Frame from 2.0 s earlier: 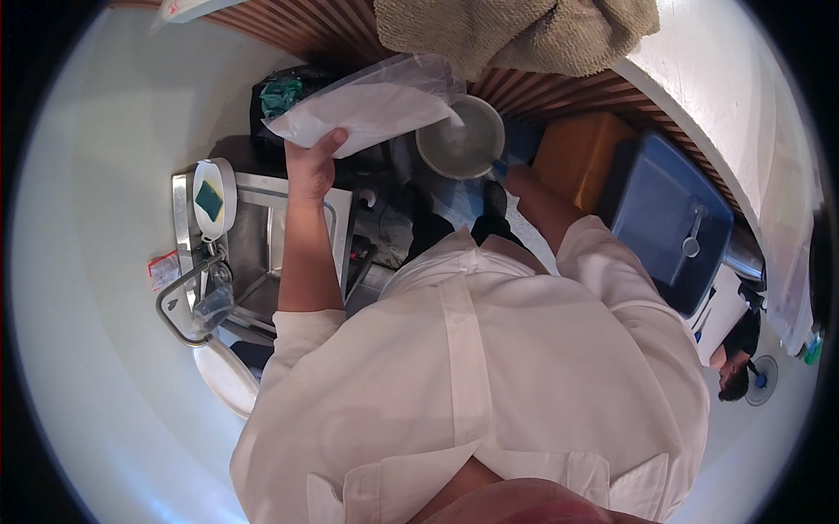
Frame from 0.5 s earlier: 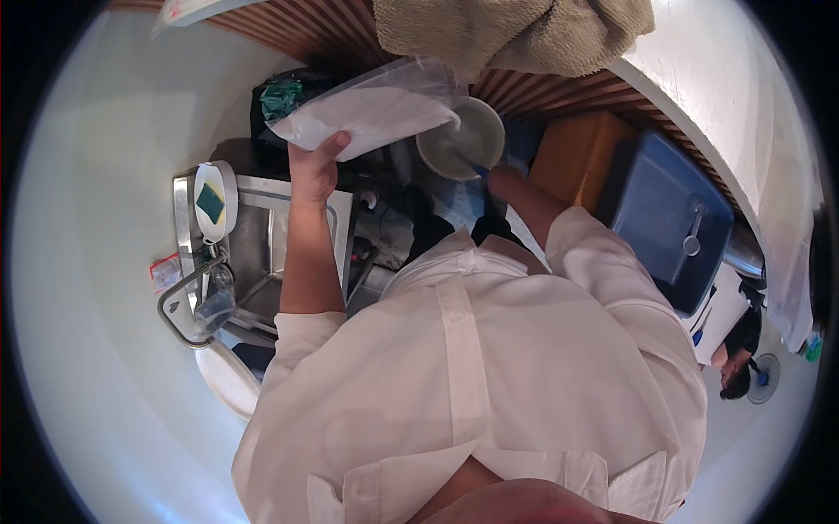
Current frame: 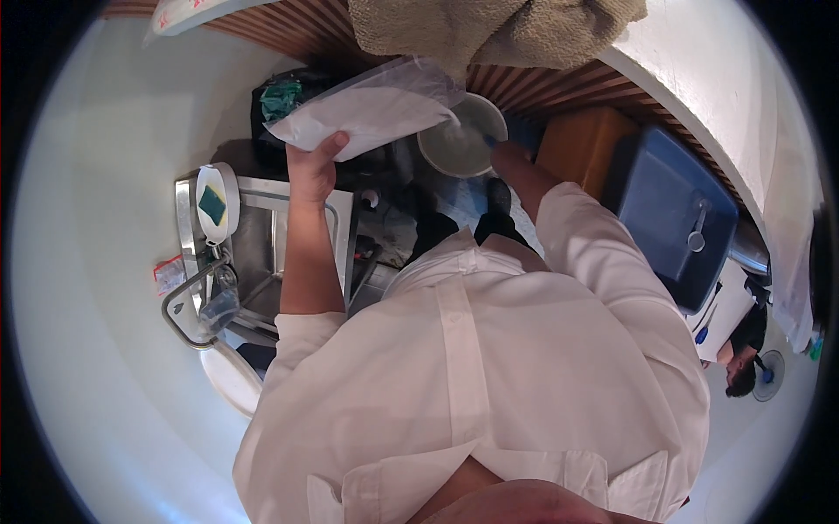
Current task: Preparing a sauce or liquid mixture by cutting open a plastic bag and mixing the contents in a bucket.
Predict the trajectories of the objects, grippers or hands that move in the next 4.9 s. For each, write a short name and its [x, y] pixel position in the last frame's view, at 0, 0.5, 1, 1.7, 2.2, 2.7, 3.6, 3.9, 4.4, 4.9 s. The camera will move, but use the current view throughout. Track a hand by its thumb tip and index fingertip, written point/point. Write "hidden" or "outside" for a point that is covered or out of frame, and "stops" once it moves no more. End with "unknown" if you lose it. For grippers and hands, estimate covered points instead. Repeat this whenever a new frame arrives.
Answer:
blue-handled stirring utensil: [486, 138] [487, 169] [476, 143] [490, 147] [473, 169] [485, 138] [488, 143] [476, 162] [493, 142] [475, 166]
right hand: [496, 154]/[496, 151] [503, 186]/[505, 181] [491, 163]/[493, 160] [498, 165]/[499, 162] [490, 183]/[492, 182] [495, 158]/[497, 158] [498, 166]/[499, 163] [491, 176]/[493, 174] [501, 162]/[503, 161] [495, 179]/[496, 176]

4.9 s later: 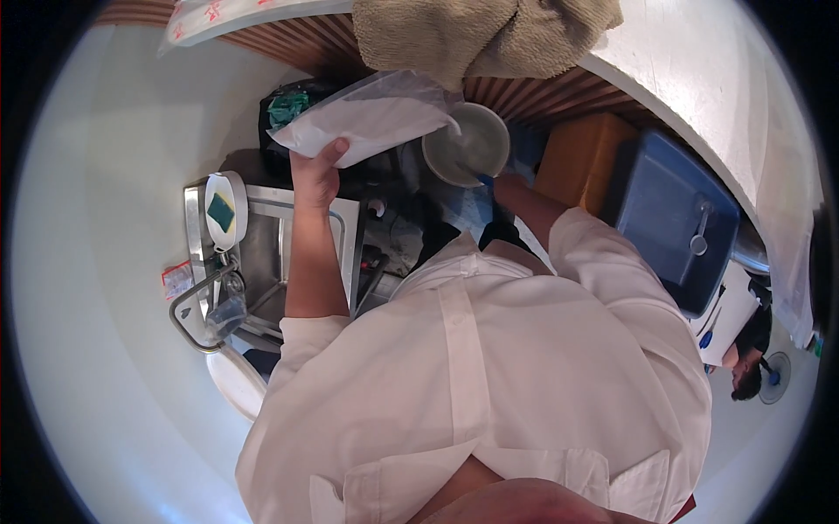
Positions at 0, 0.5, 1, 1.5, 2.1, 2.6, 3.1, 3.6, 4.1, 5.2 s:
blue-handled stirring utensil: [478, 176] [493, 150] [490, 176] [484, 159] [504, 159] [478, 172] [496, 153] [488, 176] [481, 155] [476, 171]
right hand: [498, 188]/[500, 185] [505, 171]/[507, 169] [508, 191]/[510, 188] [497, 179]/[499, 179] [511, 176]/[512, 169] [493, 190]/[496, 188] [502, 172]/[506, 170] [506, 194]/[509, 192] [497, 175]/[498, 174] [494, 184]/[495, 184]

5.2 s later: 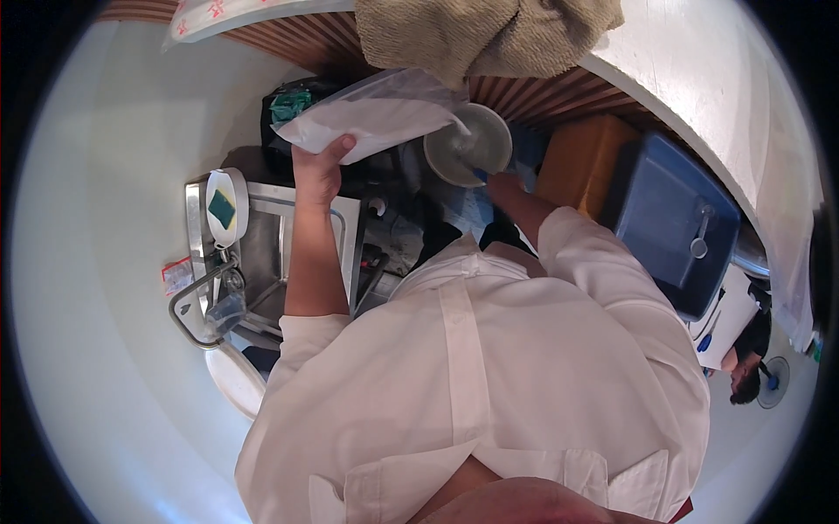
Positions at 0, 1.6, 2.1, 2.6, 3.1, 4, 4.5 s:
blue-handled stirring utensil: [476, 172] [500, 172] [474, 161] [499, 163] [475, 172] [471, 165] [499, 155]
right hand: [493, 185]/[494, 185] [510, 187]/[512, 184] [492, 181]/[493, 179] [508, 177]/[508, 174] [492, 187]/[496, 185] [490, 184]/[491, 181] [505, 169]/[507, 166]

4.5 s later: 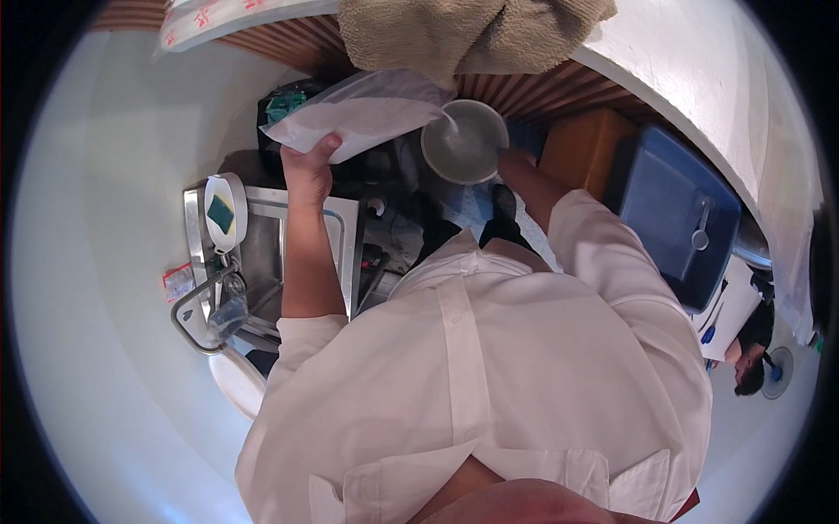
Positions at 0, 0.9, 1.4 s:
blue-handled stirring utensil: [497, 151] [499, 147] [476, 171]
right hand: [503, 164]/[505, 162] [506, 162]/[509, 161] [496, 183]/[498, 181]

